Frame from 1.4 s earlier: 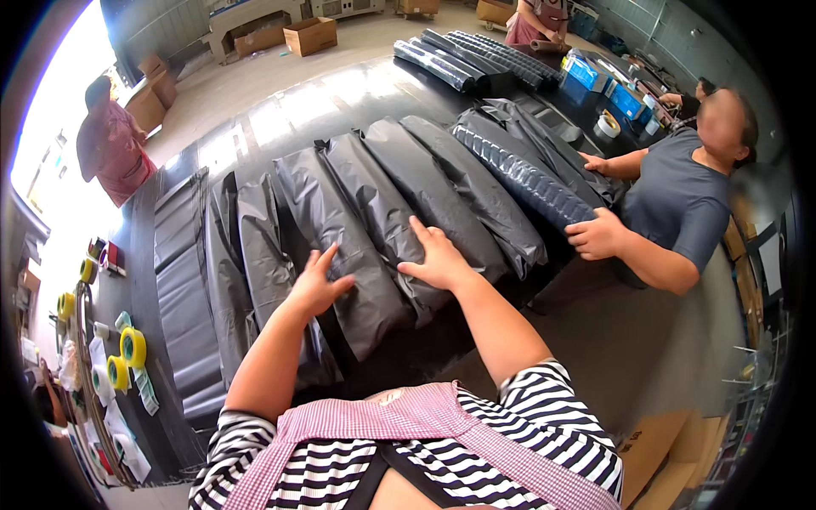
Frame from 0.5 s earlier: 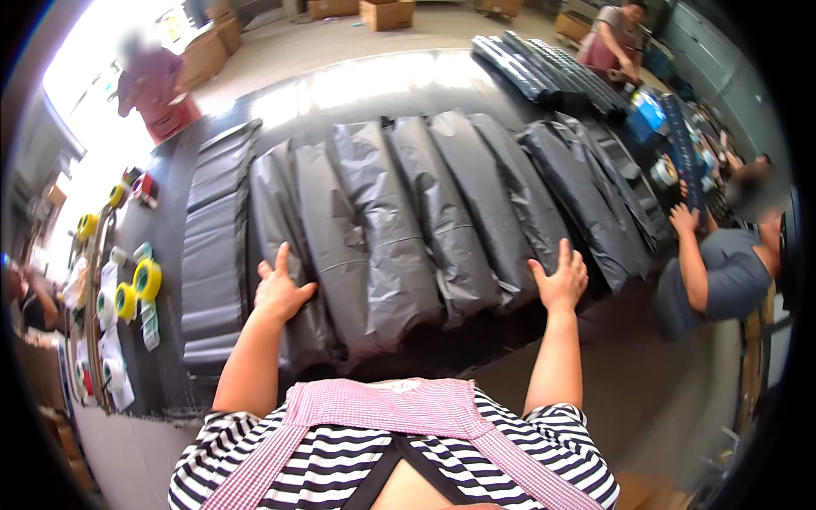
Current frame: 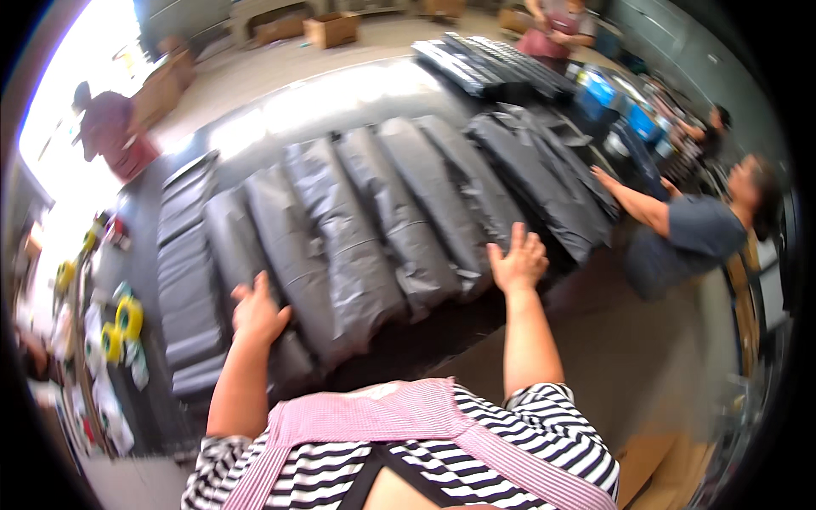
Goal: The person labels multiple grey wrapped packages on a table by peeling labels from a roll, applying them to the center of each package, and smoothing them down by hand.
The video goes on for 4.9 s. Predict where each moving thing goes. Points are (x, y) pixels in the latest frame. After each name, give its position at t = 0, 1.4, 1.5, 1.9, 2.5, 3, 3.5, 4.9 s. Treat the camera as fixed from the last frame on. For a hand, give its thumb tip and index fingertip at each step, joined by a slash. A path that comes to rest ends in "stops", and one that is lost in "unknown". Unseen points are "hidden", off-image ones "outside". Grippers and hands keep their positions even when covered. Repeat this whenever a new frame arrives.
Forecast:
grey wrapped package: (247, 278) (248, 287) (248, 287) (248, 287) (255, 280) (245, 290) (252, 287) (237, 303)
stack of flat grey mailer bags: (189, 268) (185, 289) (174, 289) (155, 240) (185, 202) (188, 187) stops
left hand: (287, 314)/(257, 274) (193, 361)/(184, 352) (183, 361)/(188, 352) (124, 259)/(137, 252) (201, 252)/(197, 229) (201, 229)/(197, 209) (274, 290)/(272, 266) (257, 309)/(254, 295)
right hand: (493, 249)/(521, 225) (236, 323)/(249, 318) (234, 320)/(238, 323) (219, 279)/(215, 290) (278, 347)/(273, 291) (270, 356)/(279, 297) (322, 297)/(346, 261) (395, 245)/(408, 208)

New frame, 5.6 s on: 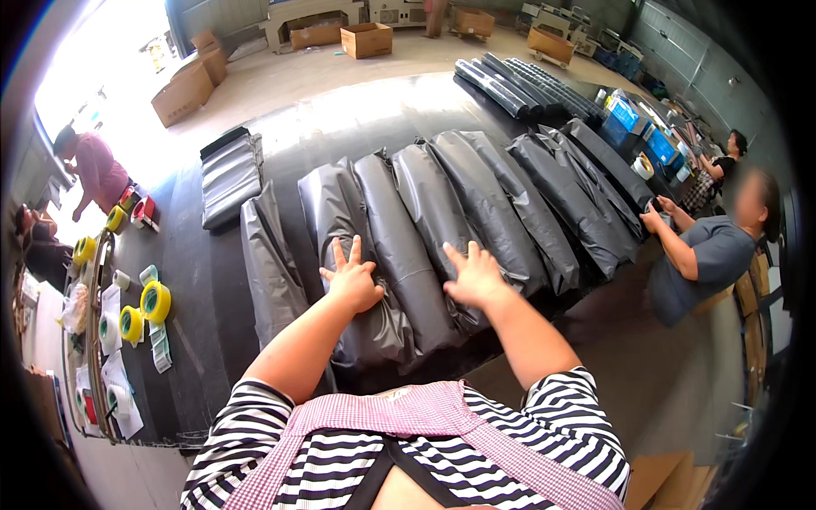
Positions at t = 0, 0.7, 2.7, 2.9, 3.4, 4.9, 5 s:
left hand: (378, 292)/(372, 270) (390, 281)/(381, 265) (621, 458)/(624, 453) (640, 447)/(641, 446) (687, 411)/(687, 412) (688, 172)/(689, 171) (684, 157)/(685, 155)
right hand: (450, 286)/(451, 244) (554, 248)/(569, 219) (586, 485)/(587, 483) (595, 488)/(594, 488) (645, 469)/(642, 472) (708, 234)/(708, 232) (705, 223)/(704, 219)

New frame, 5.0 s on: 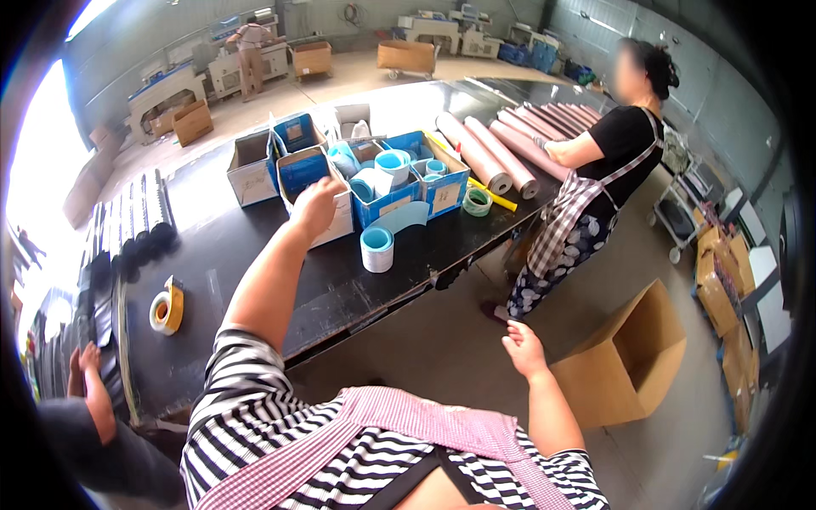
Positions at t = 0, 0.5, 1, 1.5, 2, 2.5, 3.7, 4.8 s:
label roll with blue backing: (393, 167) (390, 151) (358, 231) (375, 373) outside hidden hidden hidden
left hand: (332, 206)/(345, 195) (369, 160)/(373, 157) (339, 233)/(347, 230) (374, 406)/(360, 380) outside unknown
right hand: (501, 345)/(508, 329) (481, 370)/(489, 360) (408, 270)/(407, 251) (397, 385)/(394, 382) outside unknown

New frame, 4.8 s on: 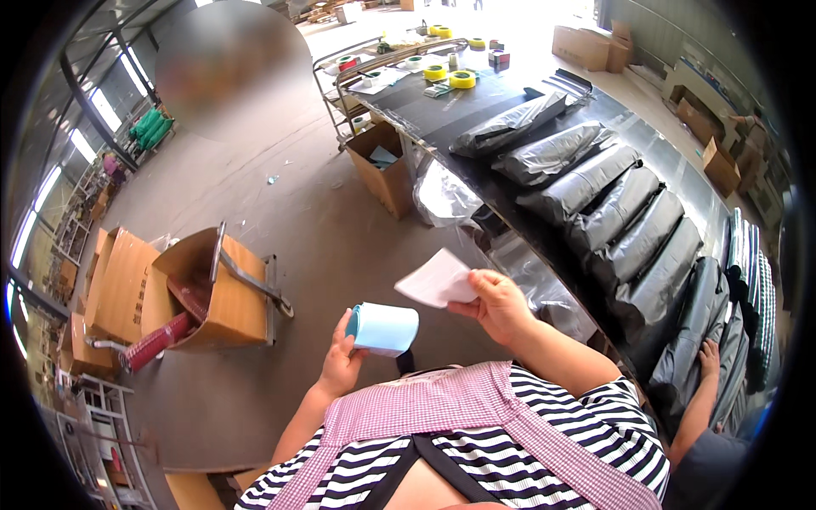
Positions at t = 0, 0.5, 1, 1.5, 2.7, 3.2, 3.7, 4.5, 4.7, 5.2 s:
label roll with blue backing: (383, 329) (403, 189) (411, 134) (437, 109) (459, 108) (468, 101) (470, 92) (464, 110) (462, 115) (468, 116)
white printed label: (436, 279) (488, 161) (502, 90) (513, 106) (515, 112) stops
white printed label: hidden hidden hidden hidden hidden hidden hidden (500, 94) (548, 89) (544, 145)
left hand: (365, 348)/(366, 335) (382, 190)/(390, 187) (393, 134)/(398, 135) (420, 106)/(427, 107) (445, 103)/(452, 106) (457, 94)/(465, 98) (461, 96)/(470, 98) (443, 114)/(452, 108) (441, 117)/(451, 112) (448, 120)/(459, 114)
right hand: (473, 272)/(460, 280) (509, 181)/(499, 182) (503, 109)/(504, 101) (513, 127)/(514, 116) (506, 132)/(516, 131) (491, 124)/(496, 123) (466, 99)/(474, 82) (518, 95)/(513, 102) (549, 101)/(549, 101) (541, 161)/(543, 153)

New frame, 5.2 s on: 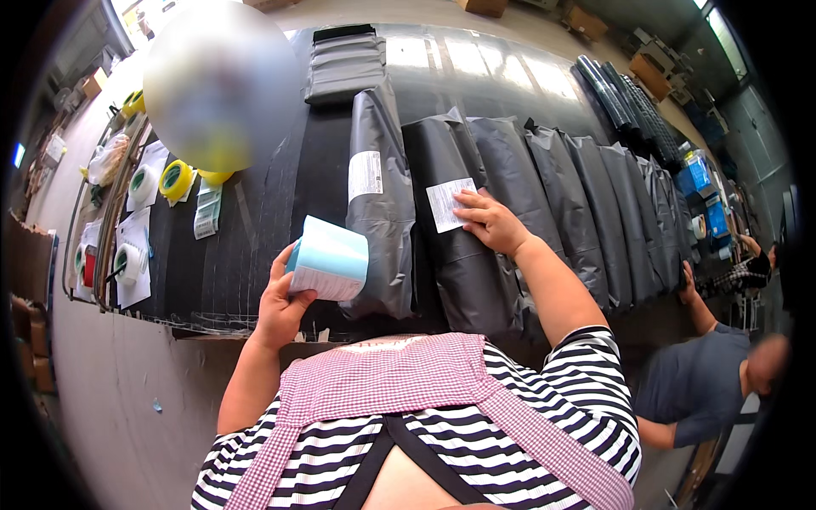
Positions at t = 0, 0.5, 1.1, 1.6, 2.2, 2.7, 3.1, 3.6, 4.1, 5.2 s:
grey wrapped package: (380, 198) (380, 198) (380, 207) (373, 210) (358, 209) stops
grey wrapped package: (462, 223) (456, 217) (449, 201) stops
label roll with blue backing: (329, 261) (362, 263) (424, 252) (410, 270) (428, 240) (456, 218) (489, 229) (467, 243) (485, 237) (550, 229)
white printed label: (365, 175) (365, 175) (374, 185) (361, 192) (346, 193) stops
white printed label: (453, 204) (453, 202) (443, 171) (450, 174) stops
white printed label: hidden hidden hidden hidden hidden hidden (546, 185) (544, 192) (536, 198) (513, 183)
left hand: (311, 295)/(317, 273) (350, 298)/(355, 276) (419, 273)/(407, 264) (405, 277)/(389, 270) (412, 265)/(422, 250) (456, 260)/(461, 239) (477, 262)/(481, 243) (465, 280)/(466, 263) (482, 271)/(481, 255) (540, 228)/(529, 228)
right hand: (463, 228)/(455, 213) (446, 233)/(436, 194) (433, 199)/(430, 163) (438, 196)/(438, 164) (443, 273)/(445, 247) (481, 255)/(481, 232) (558, 176)/(550, 183) (543, 213)/(538, 199) (522, 210)/(515, 186) (566, 255)/(573, 237)

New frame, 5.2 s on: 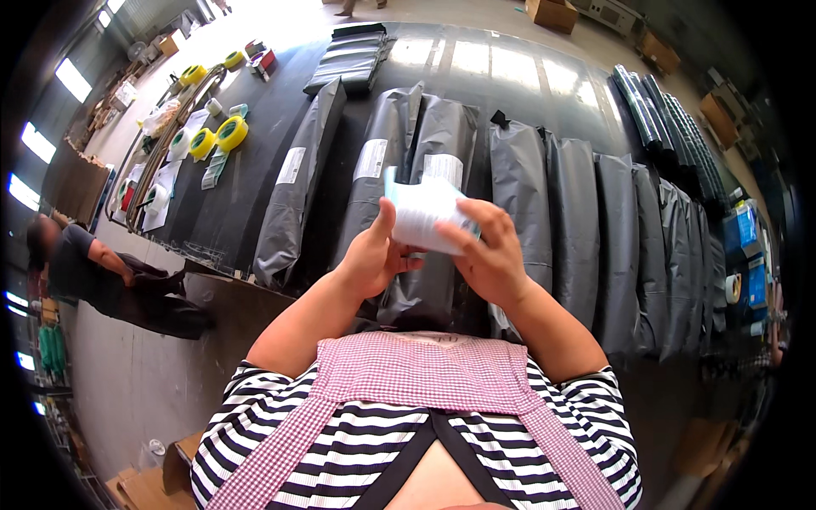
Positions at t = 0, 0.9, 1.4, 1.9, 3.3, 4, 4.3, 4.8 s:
label roll with blue backing: (427, 217) (468, 243) (438, 230) (434, 231) (504, 245) (487, 244) (479, 251) (498, 239)
white printed label: hidden (526, 206) (545, 198) (527, 193) stops
white printed label: hidden hidden hidden hidden hidden (594, 197) (573, 213) (573, 216)
left hand: (405, 212)/(420, 216) (442, 277)/(452, 258) (418, 264)/(423, 254) (416, 264)/(421, 255) (487, 284)/(496, 271) (475, 278)/(474, 269) (471, 286)/(469, 278) (487, 275)/(486, 267)
right hand: (451, 254)/(440, 227) (541, 197)/(534, 203) (550, 223)/(546, 203) (533, 242)/(528, 227) (505, 285)/(519, 262) (597, 219)/(594, 204) (576, 234)/(573, 219) (558, 231)/(560, 205)

